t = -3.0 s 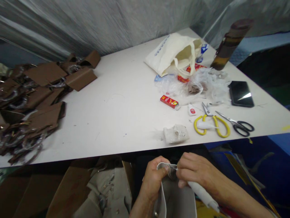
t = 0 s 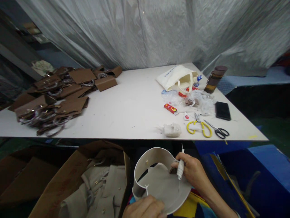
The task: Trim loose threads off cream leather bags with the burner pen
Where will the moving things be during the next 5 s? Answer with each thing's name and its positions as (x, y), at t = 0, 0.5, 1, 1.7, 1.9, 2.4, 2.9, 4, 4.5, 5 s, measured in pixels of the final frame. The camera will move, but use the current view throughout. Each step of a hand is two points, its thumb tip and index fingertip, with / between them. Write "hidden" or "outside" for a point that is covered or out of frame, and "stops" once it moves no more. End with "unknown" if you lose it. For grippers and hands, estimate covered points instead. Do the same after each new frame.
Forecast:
white-wrapped burner pen: (181, 168) (185, 168) (206, 172) (187, 176) (186, 173) (187, 167) (202, 148) (180, 138) (191, 134) (188, 130)
cream leather bag: (161, 182) (159, 176) (115, 189) (167, 189) (168, 185) (166, 175) (165, 159) (164, 150) (165, 152) (166, 155)
right hand: (173, 162)/(177, 166) (174, 165)/(178, 166) (189, 161)/(190, 166) (175, 172)/(171, 167) (173, 167)/(173, 167) (176, 157)/(175, 160) (188, 139)/(183, 134) (170, 131)/(170, 131) (176, 130)/(175, 134) (177, 130)/(176, 137)

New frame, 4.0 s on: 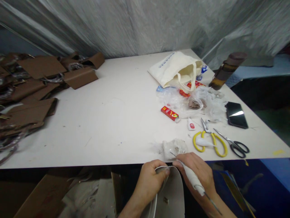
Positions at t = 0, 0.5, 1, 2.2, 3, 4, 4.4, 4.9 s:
white-wrapped burner pen: (193, 178) (213, 176) (203, 161) (211, 177) outside outside outside outside
cream leather bag: (168, 195) (169, 198) (172, 203) (173, 210) outside outside outside outside
left hand: (168, 172)/(169, 173) (169, 175)/(169, 175) (172, 179)/(174, 180) (172, 181)/(172, 183) (168, 204)/(166, 205) outside outside outside/(181, 205)
right hand: (176, 162)/(174, 161) (186, 164)/(183, 167) (187, 160)/(184, 170) (190, 170)/(186, 180) outside/(177, 194) outside outside outside

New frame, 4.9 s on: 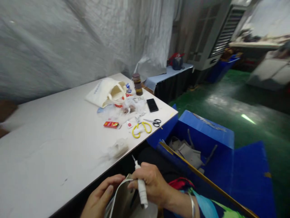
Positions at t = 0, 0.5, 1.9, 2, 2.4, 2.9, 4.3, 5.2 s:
white-wrapped burner pen: (141, 187) (286, 138) (258, 147) (262, 149) (262, 149) (251, 148) (197, 173) (187, 156)
cream leather bag: (129, 201) (221, 153) (228, 147) (230, 149) (230, 151) (223, 147) (188, 161) (190, 153)
left hand: (116, 181)/(121, 180) (138, 154)/(138, 156) (182, 110)/(178, 111) (183, 110)/(178, 110) (182, 110)/(178, 110) (182, 109)/(177, 110) (181, 110)/(177, 111) (181, 112)/(178, 112)
right hand: (126, 188)/(133, 190) (249, 120)/(246, 125) (248, 140)/(253, 143) (252, 142)/(257, 145) (252, 142)/(256, 145) (241, 141)/(247, 144) (197, 174)/(198, 173) (186, 156)/(187, 155)

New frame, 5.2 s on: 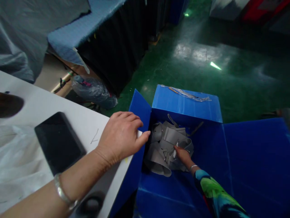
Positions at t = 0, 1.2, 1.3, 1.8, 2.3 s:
white-wrapped burner pen: (175, 152) (162, 135) (162, 134) (185, 145) (237, 157)
cream leather bag: (178, 147) (176, 141) (176, 141) (176, 146) (197, 166)
left hand: (150, 132)/(143, 129) (143, 137)/(141, 131) (143, 136)/(141, 130) (147, 129)/(141, 130) (162, 165)/(160, 142)
right hand: (175, 154)/(175, 150) (161, 141)/(162, 138) (162, 141)/(162, 138) (183, 145)/(183, 142) (236, 152)/(228, 151)

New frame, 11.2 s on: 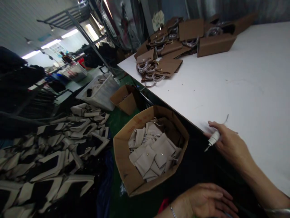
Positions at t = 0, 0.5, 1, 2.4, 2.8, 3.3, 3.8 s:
white-wrapped burner pen: (215, 137) (205, 135) (204, 134) (203, 134) (202, 133) (248, 161) outside
cream leather bag: (163, 150) (163, 150) (163, 150) (159, 150) (154, 144) (161, 185) outside
left hand: (222, 197)/(231, 200) (171, 141)/(173, 144) (165, 147)/(163, 146) (166, 140)/(164, 138) (148, 130)/(149, 131) (190, 166)/(179, 173) outside
right hand: (207, 133)/(209, 125) (200, 135)/(202, 127) (199, 133)/(201, 127) (198, 132)/(200, 126) (199, 131)/(200, 125) (231, 152)/(229, 149) outside

